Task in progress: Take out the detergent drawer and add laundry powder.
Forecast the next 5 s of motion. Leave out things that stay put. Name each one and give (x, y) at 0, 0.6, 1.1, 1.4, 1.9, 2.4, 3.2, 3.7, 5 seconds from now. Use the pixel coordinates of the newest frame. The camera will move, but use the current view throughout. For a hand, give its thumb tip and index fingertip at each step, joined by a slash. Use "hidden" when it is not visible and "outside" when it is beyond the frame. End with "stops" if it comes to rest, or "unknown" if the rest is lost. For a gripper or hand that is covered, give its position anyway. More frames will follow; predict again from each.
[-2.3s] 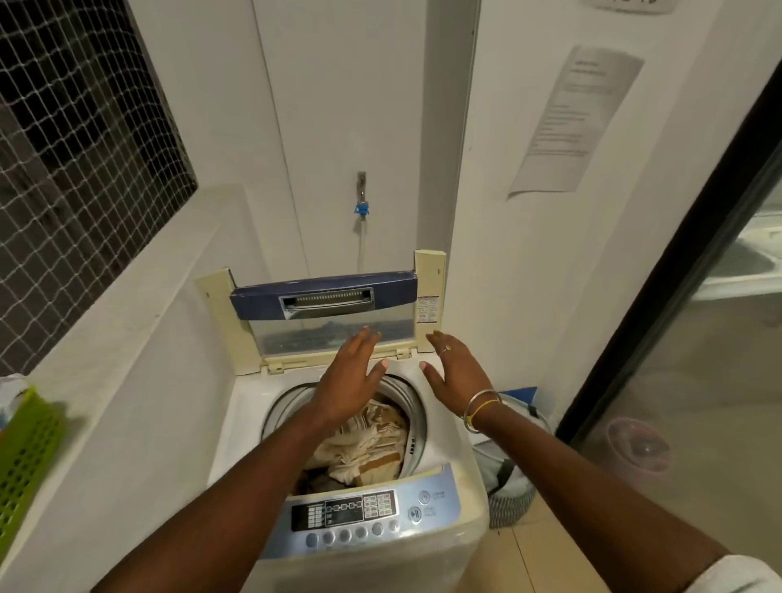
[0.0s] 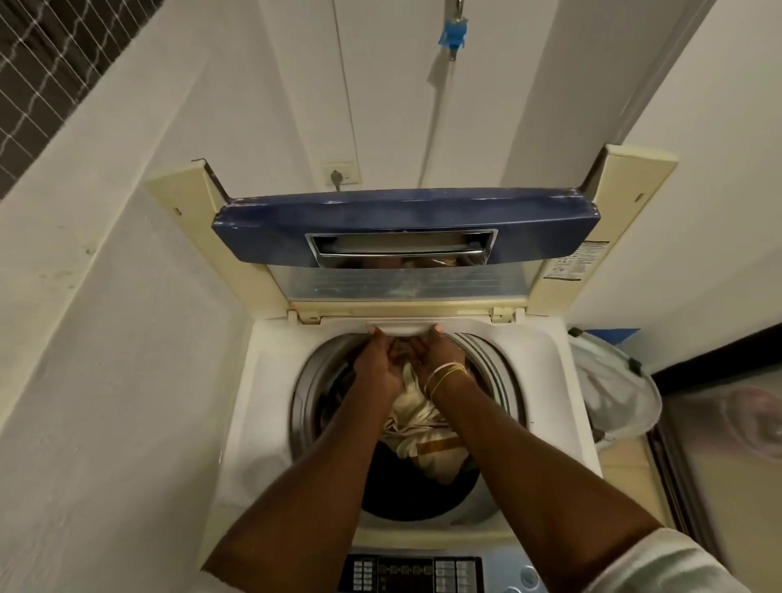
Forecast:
white plastic detergent drawer: (404, 329) (407, 328) (406, 348) (402, 370) (375, 377) (262, 478) outside outside hidden
left hand: (385, 324)/(400, 330) (389, 329)/(397, 337) (382, 352)/(386, 364) (383, 379)/(387, 382) (350, 383)/(359, 377) (248, 421)/(250, 403) outside outside unknown
right hand: (431, 325)/(415, 333) (432, 336)/(418, 341) (445, 355)/(435, 359) (433, 380)/(428, 378) (415, 386)/(421, 372) (335, 395)/(352, 355) outside/(4, 298) outside outside

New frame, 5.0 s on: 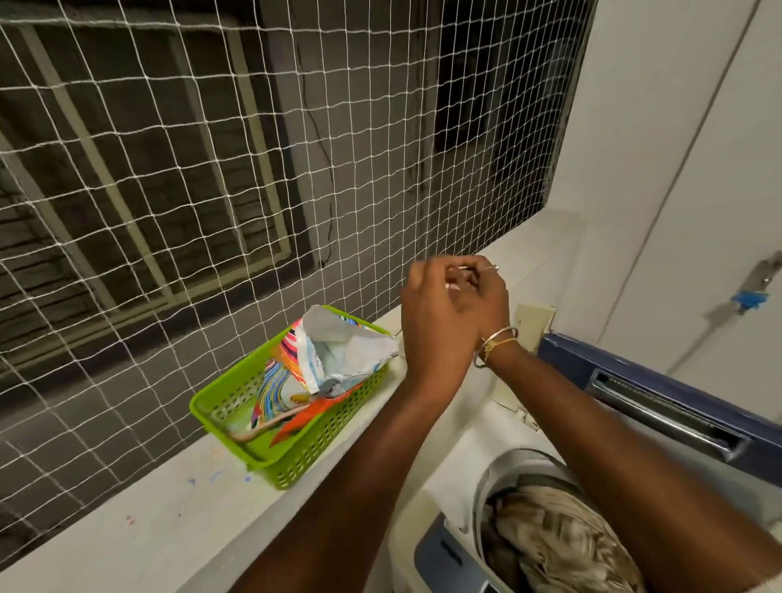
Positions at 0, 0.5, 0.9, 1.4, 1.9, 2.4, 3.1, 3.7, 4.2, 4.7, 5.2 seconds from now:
small white plastic spoon: hidden hidden hidden hidden hidden hidden hidden (367, 330) (371, 320) (411, 274) (430, 304)
left hand: (459, 284)/(465, 260) (372, 270)/(384, 263) (351, 300)/(361, 301) (344, 294)/(357, 304) (334, 309)/(348, 309) (334, 304)/(345, 316) (333, 292)/(349, 316) (335, 275)/(352, 299) (352, 256)/(367, 280) (349, 249)/(364, 274) (341, 247)/(359, 268)
right hand: (450, 274)/(450, 268) (367, 337)/(369, 338) (335, 361)/(335, 350) (339, 363)/(341, 353) (350, 368)/(354, 346) (336, 352)/(339, 345) (333, 353)/(327, 361) (389, 317)/(379, 321) (419, 296)/(410, 301) (457, 255)/(449, 260) (453, 297)/(449, 298)

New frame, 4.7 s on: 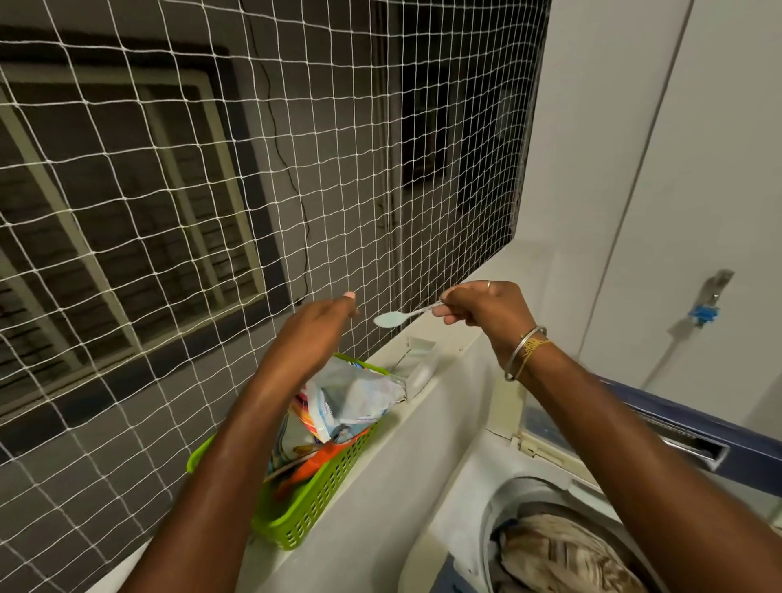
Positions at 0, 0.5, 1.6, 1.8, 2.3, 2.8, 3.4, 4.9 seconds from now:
small white plastic spoon: (408, 314) (423, 340) (431, 340) (429, 340) (430, 317) (390, 378) hidden (426, 331)
left hand: (350, 294)/(364, 317) (340, 292)/(358, 311) (337, 291)/(355, 309) (336, 290)/(354, 308) (338, 293)/(356, 311) (340, 304)/(359, 323) (347, 311)/(367, 329) (360, 281)/(377, 298)
right hand: (451, 294)/(443, 299) (445, 331)/(441, 333) (450, 315)/(443, 323) (451, 315)/(442, 319) (468, 302)/(459, 304) (439, 354)/(429, 356) (347, 397)/(351, 407) (458, 314)/(451, 321)

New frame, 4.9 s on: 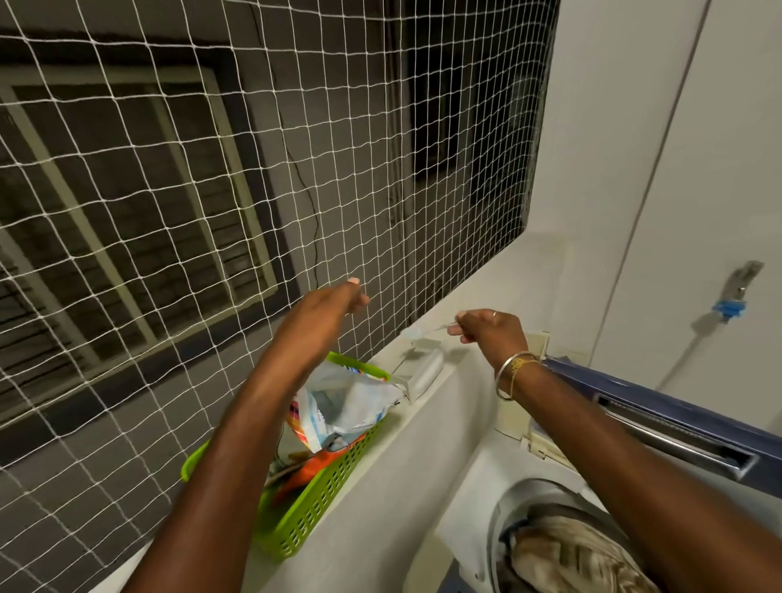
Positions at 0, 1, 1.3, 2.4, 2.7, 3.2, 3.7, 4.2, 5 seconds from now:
white plastic detergent drawer: (417, 370) (417, 370) (417, 370) (417, 370) (417, 370) (425, 361) (432, 354) (420, 363) (447, 357)
left hand: (354, 281)/(374, 299) (336, 285)/(356, 305) (333, 287)/(354, 308) (361, 309)/(368, 324) (407, 293)/(411, 301) (456, 317)/(453, 320) (427, 368)/(399, 346) (429, 382)/(386, 371) (433, 392)/(407, 357)
right hand: (461, 314)/(454, 321) (455, 308)/(446, 313) (471, 305)/(461, 311) (376, 365)/(374, 367) (419, 324)/(418, 328) (459, 344)/(456, 342) (451, 349)/(449, 335) (444, 351)/(438, 340) (475, 358)/(479, 340)

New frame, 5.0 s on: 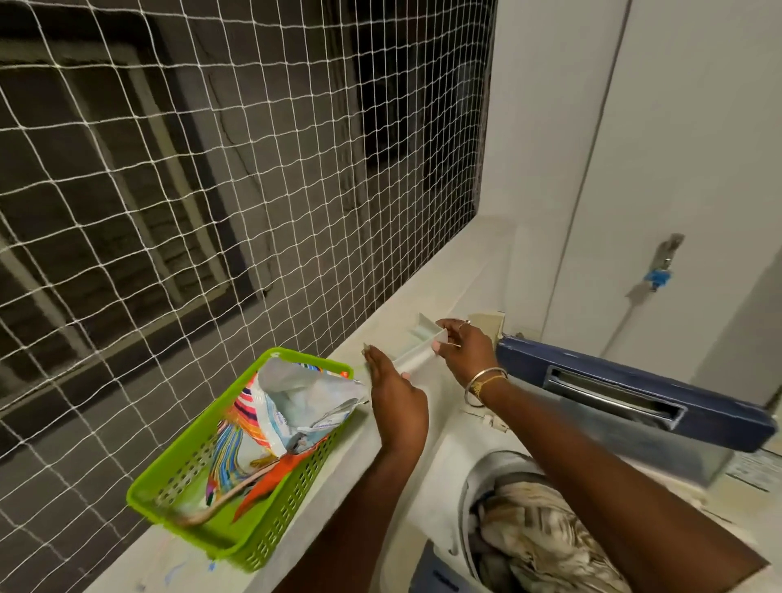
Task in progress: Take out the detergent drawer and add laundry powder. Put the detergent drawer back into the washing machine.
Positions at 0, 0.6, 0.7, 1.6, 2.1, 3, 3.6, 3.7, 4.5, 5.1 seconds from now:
white plastic detergent drawer: (409, 345) (506, 396) (533, 413) (580, 489) (570, 491) stops
left hand: (398, 381)/(370, 348) (483, 418)/(472, 387) (506, 431)/(497, 400) (556, 505)/(553, 475) (550, 498)/(543, 475) (550, 493)/(545, 470) (549, 495)/(547, 471) (547, 495)/(545, 472) (540, 468)/(542, 472) (546, 466)/(551, 479)
right hand: (437, 343)/(440, 325) (536, 423)/(549, 402) (561, 445)/(576, 427) (612, 518)/(616, 496) (595, 520)/(604, 511) (594, 515)/(600, 505) (599, 514)/(603, 497) (601, 514)/(603, 492) (602, 496)/(601, 495) (612, 490)/(598, 493)

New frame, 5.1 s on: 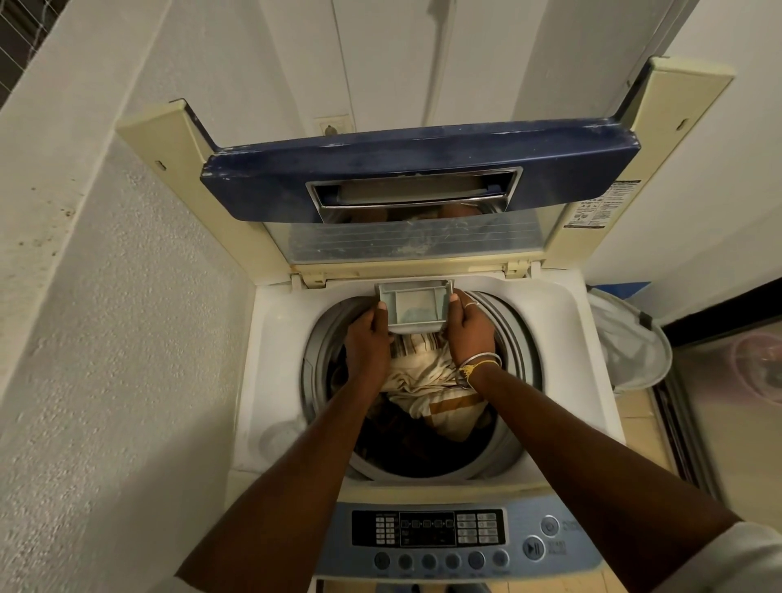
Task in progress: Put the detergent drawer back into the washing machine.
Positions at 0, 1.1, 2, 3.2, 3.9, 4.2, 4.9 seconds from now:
right hand: (456, 296)/(443, 303) (455, 295)/(445, 320) (455, 298)/(446, 321) (457, 295)/(445, 309) stops

